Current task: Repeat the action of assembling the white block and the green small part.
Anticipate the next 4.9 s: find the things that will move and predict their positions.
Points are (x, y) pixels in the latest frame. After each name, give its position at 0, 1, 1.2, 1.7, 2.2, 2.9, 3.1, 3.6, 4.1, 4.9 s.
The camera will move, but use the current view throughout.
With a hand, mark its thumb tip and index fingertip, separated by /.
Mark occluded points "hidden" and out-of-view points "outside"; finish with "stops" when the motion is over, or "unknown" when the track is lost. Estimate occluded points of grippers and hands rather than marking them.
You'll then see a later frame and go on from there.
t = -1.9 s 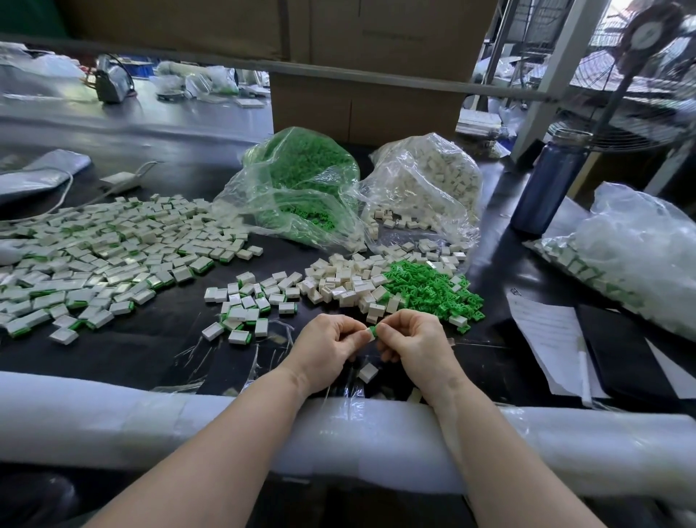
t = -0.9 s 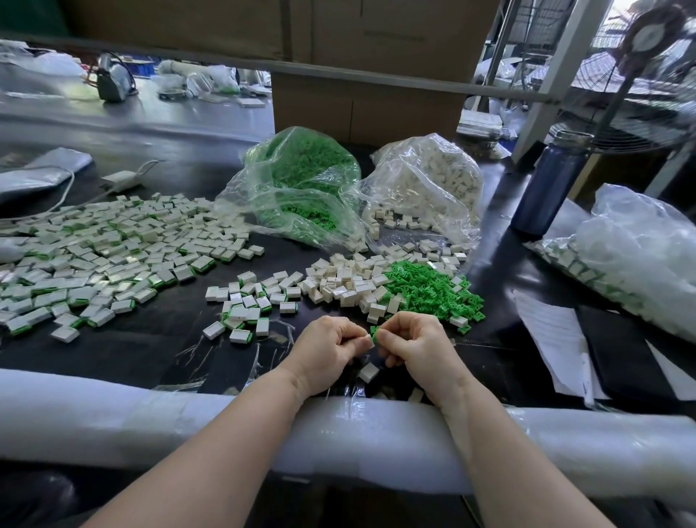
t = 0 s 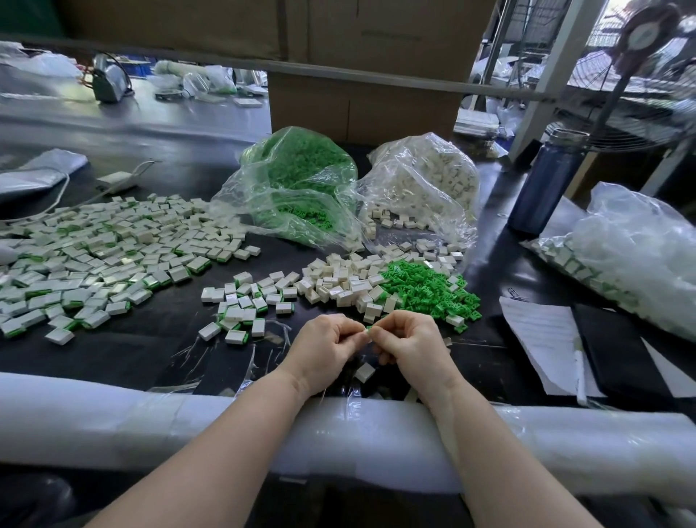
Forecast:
white rectangular block: (364, 333) (357, 329) (359, 331) (359, 329) (360, 328) (361, 327) (352, 318) (286, 293) stops
small green plastic part: (368, 329) hidden hidden hidden hidden (369, 326) (357, 315) hidden hidden hidden
white rectangular block: hidden hidden hidden hidden hidden hidden hidden hidden (331, 303) (355, 322)
left hand: (368, 331)/(372, 334) (368, 333)/(378, 328) (369, 339)/(381, 332) (372, 344)/(385, 339) (370, 332)/(381, 329) (373, 328)/(373, 324) (356, 316)/(361, 312) (308, 308)/(297, 296) (333, 313)/(331, 296) (350, 318)/(352, 311)
right hand: (368, 330)/(367, 337) (364, 321)/(355, 331) (362, 326)/(355, 333) (365, 331)/(359, 338) (365, 318)/(358, 326) (368, 323)/(371, 329) (381, 310)/(385, 316) (402, 314)/(402, 320) (386, 314)/(383, 290) (377, 322)/(371, 312)

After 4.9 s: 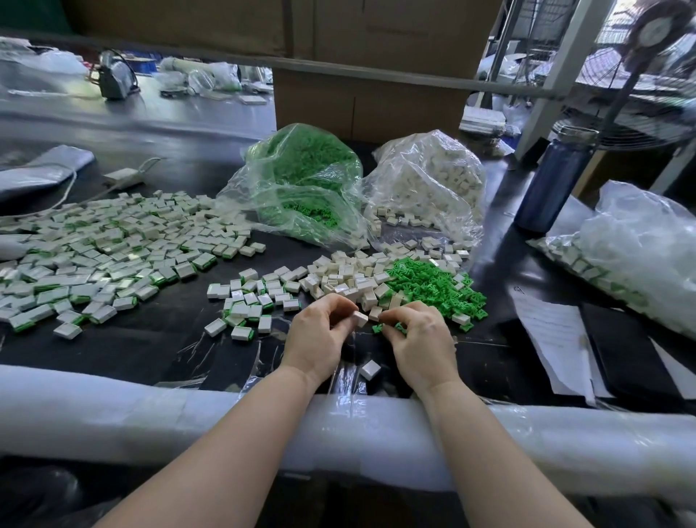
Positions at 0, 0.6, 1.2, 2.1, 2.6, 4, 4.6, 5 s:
white rectangular block: (360, 319) (361, 317) (366, 321) (372, 342) (372, 335) (368, 323) (369, 327) (370, 337)
left hand: (356, 315)/(357, 309) (357, 312)/(358, 309) (364, 317)/(369, 314) (375, 339)/(381, 337) (374, 330)/(381, 327) (374, 332)/(375, 316) (368, 323)/(375, 331) (371, 335)/(375, 342)
right hand: (382, 319)/(376, 310) (379, 321)/(379, 318) (374, 324)/(375, 319) (370, 345)/(380, 335) (370, 335)/(378, 326) (377, 320)/(379, 318) (372, 323)/(373, 332) (371, 330)/(372, 340)

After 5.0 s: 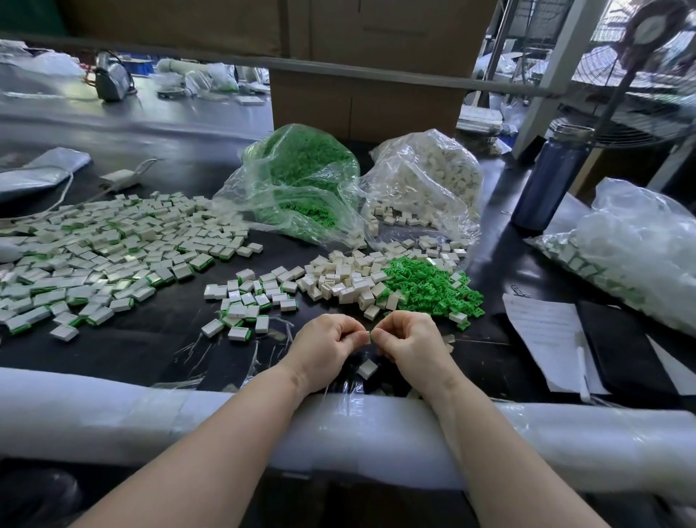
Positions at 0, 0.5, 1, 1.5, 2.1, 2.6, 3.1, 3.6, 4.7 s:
white rectangular block: (368, 336) (369, 325) (367, 322) (368, 332) (365, 325) (362, 323) (361, 328) hidden (362, 323)
left hand: (368, 335)/(372, 341) (374, 329)/(374, 319) (369, 321)/(374, 325) (369, 331)/(374, 338) (372, 328)/(378, 328) (367, 326)/(376, 321) (377, 339)/(385, 332) (377, 344)/(385, 338) (369, 326)/(373, 321)
right hand: (368, 329)/(369, 340) (376, 320)/(376, 318) (374, 317)/(372, 322) (368, 329)/(370, 337) (365, 326)/(370, 329) (370, 311)/(369, 318) (363, 320)/(357, 336) (366, 322)/(360, 338) (371, 319)/(371, 317)

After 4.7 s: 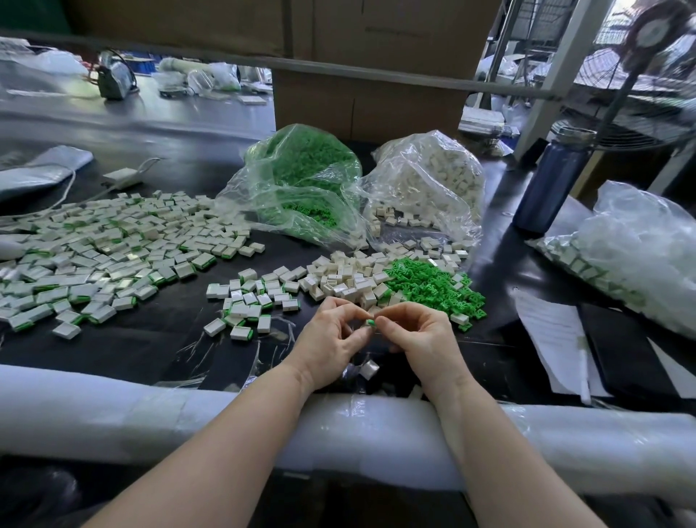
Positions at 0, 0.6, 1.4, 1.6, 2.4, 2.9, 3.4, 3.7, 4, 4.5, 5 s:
white rectangular block: (364, 323) (337, 304) (302, 310) (293, 311) stops
small green plastic part: (370, 322) (343, 303) (303, 314) (293, 317) stops
white rectangular block: (374, 311) (374, 311) (374, 311) (374, 311) (380, 322) (383, 319) (372, 330) (367, 334) (362, 323) (368, 322) (369, 324)
small green plastic part: hidden hidden hidden hidden (398, 321) (397, 320) (395, 322) (394, 323) (389, 319) (387, 320) (377, 324)
left hand: (371, 327)/(375, 322) (340, 306)/(348, 294) (332, 313)/(311, 285) (367, 318)/(363, 288) (372, 328)/(377, 303) (381, 335)/(392, 304) (373, 322)/(386, 303) (373, 332)/(374, 317) (368, 320)/(375, 311) (364, 319)/(373, 311) (363, 319)/(374, 318)
right hand: (373, 320)/(373, 318) (401, 305)/(402, 312) (415, 317)/(406, 314) (412, 317)/(404, 314) (401, 323)/(405, 321) (401, 323)/(388, 306) (398, 323)/(376, 319) (398, 323)/(380, 316) (394, 315)/(375, 310) (388, 315)/(376, 305) (377, 323)/(379, 318)

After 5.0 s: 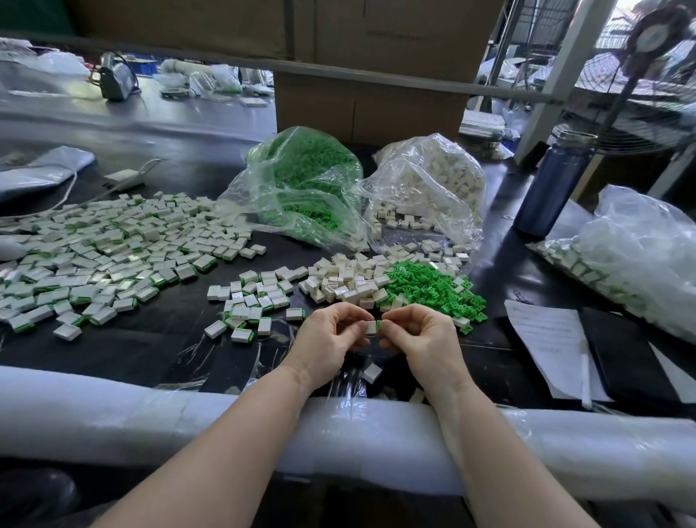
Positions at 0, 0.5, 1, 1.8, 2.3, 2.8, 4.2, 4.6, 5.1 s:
left hand: (364, 322)/(375, 321) (366, 324)/(374, 322) (371, 329)/(378, 324) (372, 334)/(381, 334) (368, 318)/(376, 326) (373, 329)/(372, 343) (372, 329)/(378, 331) (374, 327)/(375, 323) (371, 330)/(375, 333)
right hand: (378, 326)/(380, 321) (374, 330)/(377, 328) (378, 331)/(377, 328) (374, 337)/(378, 331) (378, 321)/(377, 324) (377, 332)/(377, 340) (375, 326)/(375, 331) (378, 324)/(377, 323) (374, 327)/(375, 335)

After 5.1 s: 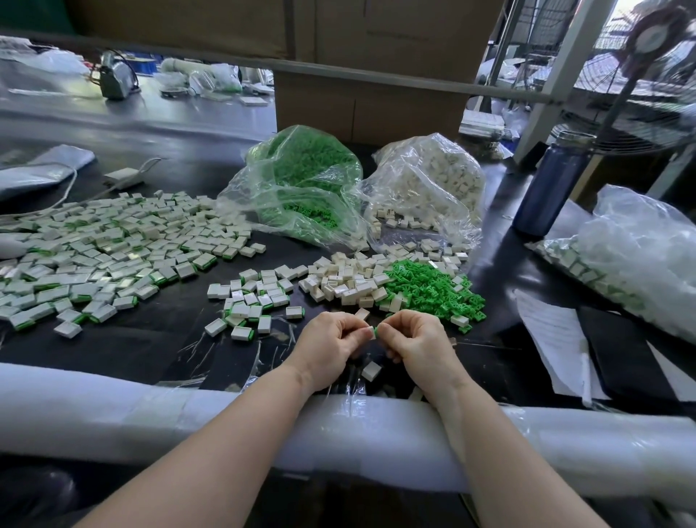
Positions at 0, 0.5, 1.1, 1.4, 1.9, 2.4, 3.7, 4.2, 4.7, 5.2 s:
white rectangular block: (371, 332) (371, 335) (367, 327) (359, 323) (365, 329) hidden (365, 326) (334, 307) hidden hidden
small green plastic part: (374, 332) (375, 330) (375, 327) (376, 326) hidden hidden (373, 324) (339, 307) hidden hidden
left hand: (370, 329)/(374, 332) (372, 334)/(374, 337) (370, 331)/(380, 331) (372, 326)/(380, 323) (375, 335)/(386, 331) (375, 339)/(387, 336) (374, 326)/(374, 326) (332, 305)/(339, 288) (324, 311)/(305, 307) (362, 319)/(368, 306)
right hand: (374, 326)/(375, 334) (373, 331)/(373, 339) (368, 327)/(373, 332) (377, 313)/(373, 312) (368, 321)/(361, 334) (370, 324)/(363, 335) (372, 324)/(374, 324) (404, 306)/(406, 316) (433, 313)/(437, 301) (414, 321)/(409, 307)

